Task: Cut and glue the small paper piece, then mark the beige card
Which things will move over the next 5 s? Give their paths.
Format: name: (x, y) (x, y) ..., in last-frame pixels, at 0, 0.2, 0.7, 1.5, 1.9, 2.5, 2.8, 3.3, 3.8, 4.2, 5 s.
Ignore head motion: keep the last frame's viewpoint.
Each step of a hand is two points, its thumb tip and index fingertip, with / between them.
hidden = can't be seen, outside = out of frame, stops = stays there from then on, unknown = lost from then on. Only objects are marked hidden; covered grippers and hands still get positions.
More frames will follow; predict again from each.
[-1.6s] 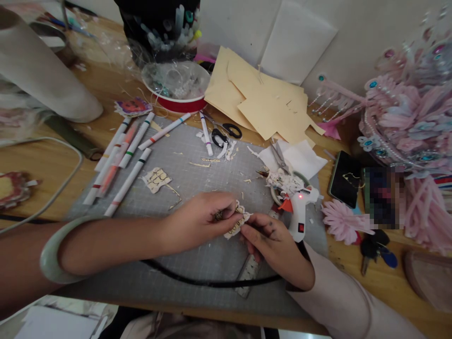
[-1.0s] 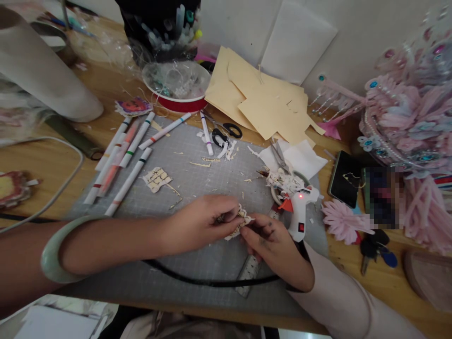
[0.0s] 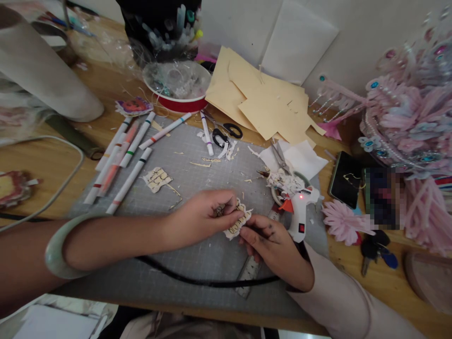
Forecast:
small patterned paper cutout: (237, 219) (237, 219) (237, 221) (241, 224) (240, 214) (241, 215) (242, 215) (243, 217) (239, 208) (241, 211) (244, 219)
left hand: (242, 213)/(223, 218) (242, 213)/(224, 218) (242, 214)/(222, 219) (241, 227)/(227, 233) (237, 214)/(237, 215) (238, 217)/(238, 218) (238, 218)/(238, 219) (238, 223)/(239, 223) (238, 209)/(235, 206) (238, 214)/(238, 211) (239, 228)/(240, 226)
right hand: (239, 229)/(242, 240) (239, 229)/(242, 240) (238, 231)/(239, 239) (242, 234)/(246, 243) (243, 224)/(242, 229) (243, 227)/(243, 236) (243, 227)/(244, 237) (240, 229)/(244, 238) (243, 225)/(239, 226) (243, 226)/(240, 230) (241, 232)/(246, 243)

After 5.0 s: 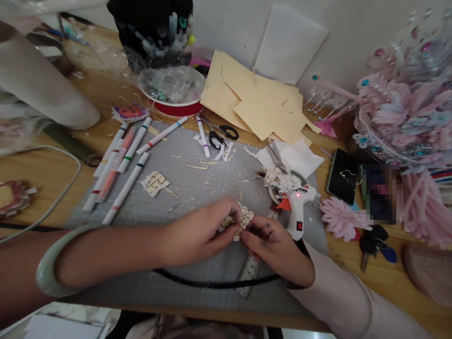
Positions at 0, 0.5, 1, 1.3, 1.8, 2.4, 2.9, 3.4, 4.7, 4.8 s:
small patterned paper cutout: (241, 219) (236, 209) (239, 220) (239, 217) (240, 216) (240, 216) (237, 209) (237, 207) (232, 193) (231, 188)
white hot glue gun: (295, 196) (295, 196) (295, 196) (295, 196) (295, 196) (295, 196) (295, 196) (295, 196) (317, 204) (314, 204)
left hand: (236, 228)/(237, 226) (237, 212)/(232, 208) (238, 224)/(233, 222) (233, 222)/(234, 222) (233, 221)/(234, 221) (236, 222)/(237, 221) (236, 214)/(234, 211) (235, 212)/(234, 209) (230, 197)/(228, 195) (230, 193)/(228, 190)
right hand: (238, 232)/(244, 242) (238, 228)/(239, 236) (239, 231)/(237, 239) (238, 236)/(239, 244) (240, 234)/(240, 239) (238, 232)/(245, 241) (237, 232)/(236, 234) (236, 236)/(237, 231) (301, 224)/(303, 240) (300, 225)/(297, 235)

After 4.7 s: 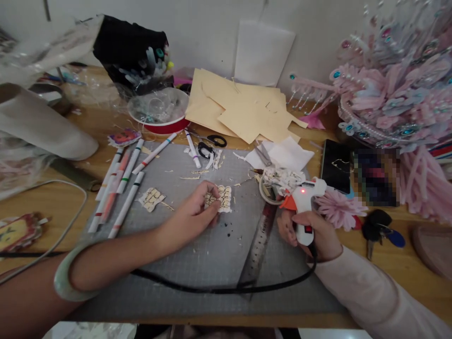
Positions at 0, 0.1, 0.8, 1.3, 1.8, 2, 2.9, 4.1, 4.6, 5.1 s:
small patterned paper cutout: (222, 198) (221, 193) (217, 186) (218, 190) stops
white hot glue gun: (298, 197) (295, 197) (289, 215) (292, 217) (292, 219) (292, 217) (293, 218) (294, 218) (296, 220) (290, 220)
left hand: (221, 202)/(219, 200) (220, 198)/(218, 196) (220, 189)/(213, 189) (223, 193)/(215, 193) stops
right hand: (291, 218)/(294, 235) (290, 220)/(288, 230) (282, 247)/(269, 230) (282, 249)/(269, 234) (280, 252)/(276, 244) (280, 251)/(275, 241) (284, 251)/(272, 239) (284, 251)/(271, 239) (284, 254)/(274, 241) (280, 252)/(269, 241)

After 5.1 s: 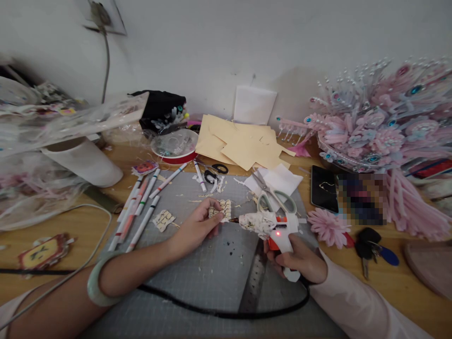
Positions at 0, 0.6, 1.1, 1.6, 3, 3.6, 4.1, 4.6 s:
small patterned paper cutout: (222, 210) (219, 208) (218, 211) (217, 214) hidden (182, 178) (168, 166) (142, 144)
white hot glue gun: (277, 229) (286, 221) (282, 224) (287, 282) (287, 282) (298, 239) (319, 281) hidden
notched beige card: (249, 146) (249, 146) (249, 146) (243, 145) (203, 272) (225, 318) stops
left hand: (226, 213)/(220, 212) (222, 209)/(216, 210) (220, 214)/(218, 200) (207, 218)/(213, 215) (195, 188)/(198, 181) (174, 172)/(175, 164) (157, 168)/(158, 161) (150, 165)/(137, 141)
right hand: (275, 263)/(266, 255) (280, 248)/(271, 237) (278, 224)/(286, 235) (260, 169)/(269, 170) (262, 279)/(246, 273) (283, 226)/(286, 209) unknown

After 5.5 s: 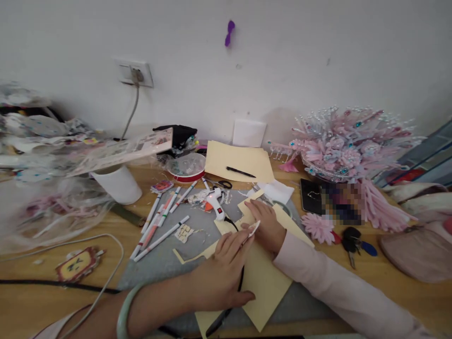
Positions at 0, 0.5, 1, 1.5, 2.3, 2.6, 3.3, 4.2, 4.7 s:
small patterned paper cutout: (254, 230) (241, 214) (234, 204) (242, 222) (265, 234) stops
notched beige card: (263, 275) (258, 250) (283, 214) (276, 218) (289, 209) (288, 210) (288, 215) stops
left hand: (248, 298)/(256, 235) (214, 259)/(242, 222) (215, 239)/(234, 215) (233, 238)/(240, 218) (243, 245)/(258, 229) (239, 251)/(257, 241) (245, 254)/(260, 247) stops
right hand: (244, 223)/(244, 205) (269, 216)/(271, 204) (314, 194)/(315, 189) (302, 199)/(300, 193) (270, 244)/(263, 225) (271, 242)/(262, 231) (266, 285)/(258, 262) (264, 295)/(274, 296) (292, 263)/(286, 264)

